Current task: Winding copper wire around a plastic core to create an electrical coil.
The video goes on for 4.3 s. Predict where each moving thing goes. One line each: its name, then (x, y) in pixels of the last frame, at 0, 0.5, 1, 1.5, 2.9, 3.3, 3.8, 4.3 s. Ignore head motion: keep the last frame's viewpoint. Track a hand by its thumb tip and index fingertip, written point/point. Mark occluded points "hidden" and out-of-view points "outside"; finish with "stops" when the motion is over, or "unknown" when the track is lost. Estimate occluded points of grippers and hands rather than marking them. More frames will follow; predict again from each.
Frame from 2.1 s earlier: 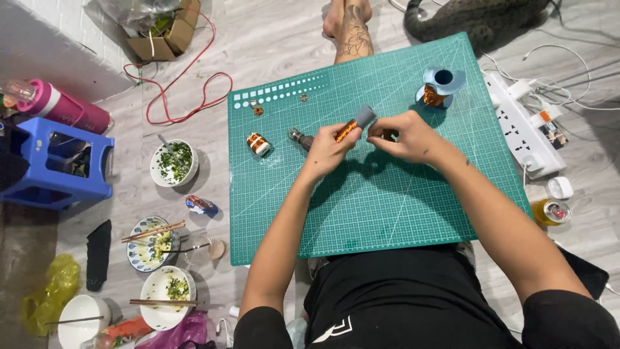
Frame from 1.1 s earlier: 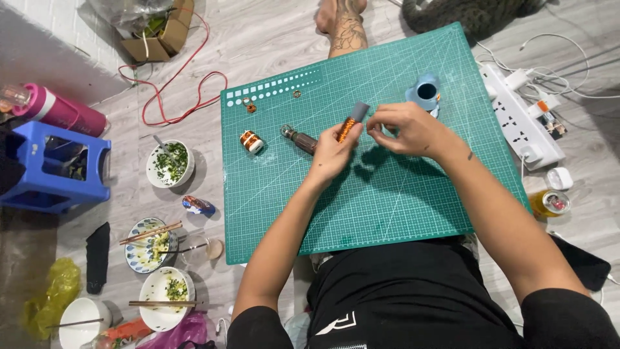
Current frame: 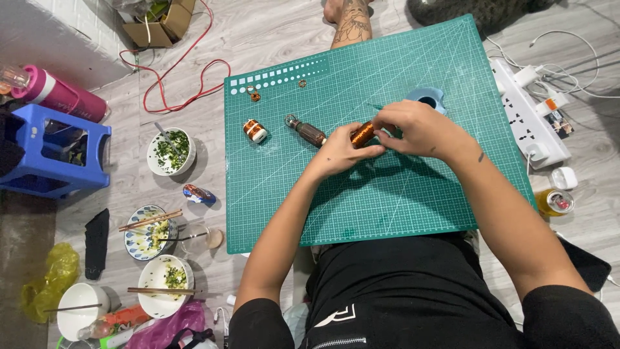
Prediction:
gray plastic tube wound with copper wire: (364, 134) (358, 120) (342, 127) (191, 153) (396, 73) (420, 70) (372, 97) (355, 127)
blue spool of copper wire: (424, 104) (424, 104) (412, 118) (416, 89) (434, 93) stops
left hand: (381, 145)/(370, 142) (374, 121)/(372, 129) (353, 127)/(353, 132) (196, 153)/(204, 151) (406, 83)/(394, 77) (422, 83)/(405, 66) (379, 103)/(361, 95) (373, 133)/(360, 134)
right hand: (378, 131)/(383, 129) (408, 108)/(407, 109) (427, 109)/(431, 116) (435, 76)/(445, 85) (287, 202)/(298, 161) (243, 305)/(248, 269) (317, 180)/(305, 160) (388, 134)/(384, 134)

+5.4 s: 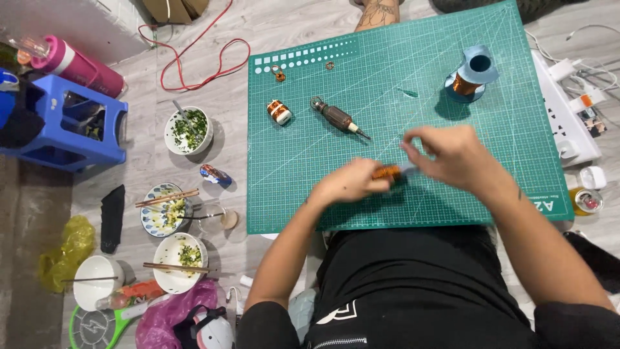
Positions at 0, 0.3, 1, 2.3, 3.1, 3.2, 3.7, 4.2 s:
gray plastic tube wound with copper wire: (387, 173) (375, 151) (357, 104) (376, 114) (380, 130) (374, 123) (379, 125) (370, 125)
left hand: (388, 181)/(380, 186) (380, 157)/(375, 166) (369, 107)/(363, 101) (376, 116)/(372, 122) (387, 139)/(383, 141) (382, 131)/(378, 131) (386, 132)/(386, 134) (320, 275)/(310, 286)
right hand: (407, 145)/(402, 142) (402, 161)/(394, 154) (390, 121)/(394, 118) (392, 126)/(393, 127) (394, 130)/(395, 129) (396, 130)/(395, 129) (382, 134)/(387, 126) (376, 137)/(372, 123)

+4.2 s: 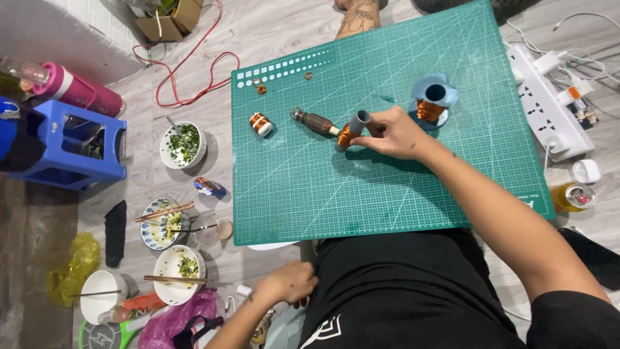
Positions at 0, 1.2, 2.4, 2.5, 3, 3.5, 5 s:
gray plastic tube wound with copper wire: (350, 133) (352, 138) (355, 131) (356, 129) (354, 132) (358, 113) (198, 153)
blue spool of copper wire: (431, 104) (431, 104) (431, 104) (431, 104) (431, 104) (431, 104) (424, 85)
left hand: (314, 282)/(305, 293) (329, 269)/(326, 278) (322, 279)/(318, 271) (319, 292)/(315, 284) (313, 262)/(308, 266) (360, 128)/(358, 95) (208, 148)/(212, 148)
right hand: (356, 144)/(351, 131) (352, 146)/(379, 145) (357, 136)/(377, 137) (358, 134)/(378, 136) (360, 140)/(368, 137) (361, 121)/(378, 132) (435, 65)/(451, 78)

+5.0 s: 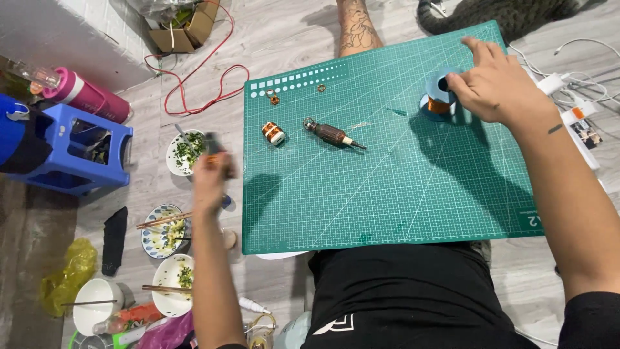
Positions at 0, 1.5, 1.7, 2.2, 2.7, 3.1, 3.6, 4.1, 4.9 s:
gray plastic tube wound with copper wire: (213, 157) (365, 157) (370, 162) (355, 127) (365, 156) (347, 119) (340, 120) (362, 144) (352, 131)
blue spool of copper wire: (441, 98) (453, 106) stops
left hand: (224, 152)/(227, 152) (372, 163)/(369, 148) (376, 171)/(369, 157) (363, 130)/(349, 120) (371, 163)/(368, 148) (352, 126)/(344, 111) (348, 118)/(341, 108) (356, 139)/(358, 133) (357, 131)/(357, 125)
right hand: (451, 79)/(465, 92) (379, 143)/(375, 142) (379, 141)/(377, 141) (380, 131)/(376, 132) (385, 123)/(384, 121) (378, 129)/(370, 125) (373, 128)/(367, 124) (377, 133)/(371, 132) (377, 137)/(382, 137)

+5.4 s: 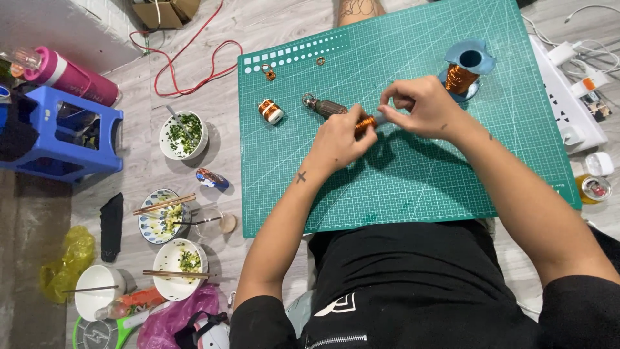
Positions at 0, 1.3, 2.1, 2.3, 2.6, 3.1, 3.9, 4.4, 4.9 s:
gray plastic tube wound with copper wire: (365, 124) (361, 120) (352, 99) (351, 102) (344, 98) (321, 87) (306, 89) (347, 112) (368, 124)
blue spool of copper wire: (464, 73) (464, 73) (464, 73) (464, 73) (428, 98) (416, 93) (423, 73) stops
left hand: (374, 133)/(365, 124) (356, 118)/(367, 119) (360, 99)/(358, 88) (372, 102)/(365, 93) (361, 98)/(361, 95) (332, 84)/(339, 79) (321, 81)/(325, 80) (370, 115)/(362, 110) (383, 137)/(370, 132)
right hand: (384, 108)/(385, 106) (385, 113)/(387, 111) (386, 102)/(392, 102) (383, 105)/(389, 105) (443, 55)/(427, 68) (420, 65)/(432, 87) (452, 42)/(447, 40) (371, 111)/(369, 104) (379, 116)/(381, 113)

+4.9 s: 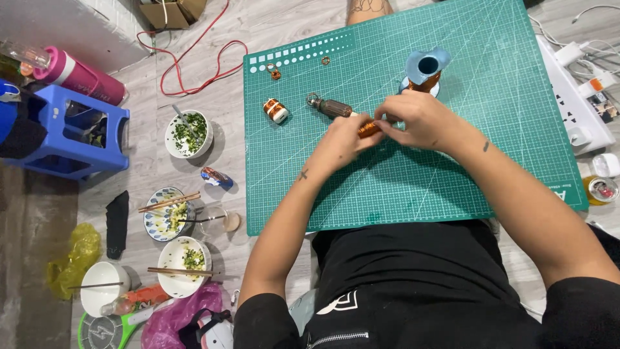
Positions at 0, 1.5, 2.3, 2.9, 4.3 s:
gray plastic tube wound with copper wire: (369, 129) (362, 112) (371, 103) (386, 102) (380, 100)
blue spool of copper wire: (423, 78) (423, 78) (402, 93) stops
left hand: (383, 142)/(371, 136) (376, 107)/(376, 113) (387, 109)/(381, 82) (394, 117)/(401, 75) (394, 110)/(397, 77)
right hand: (380, 121)/(381, 118) (403, 105)/(400, 105) (427, 101)/(419, 83) (432, 92)/(429, 86) (435, 54)/(437, 54)

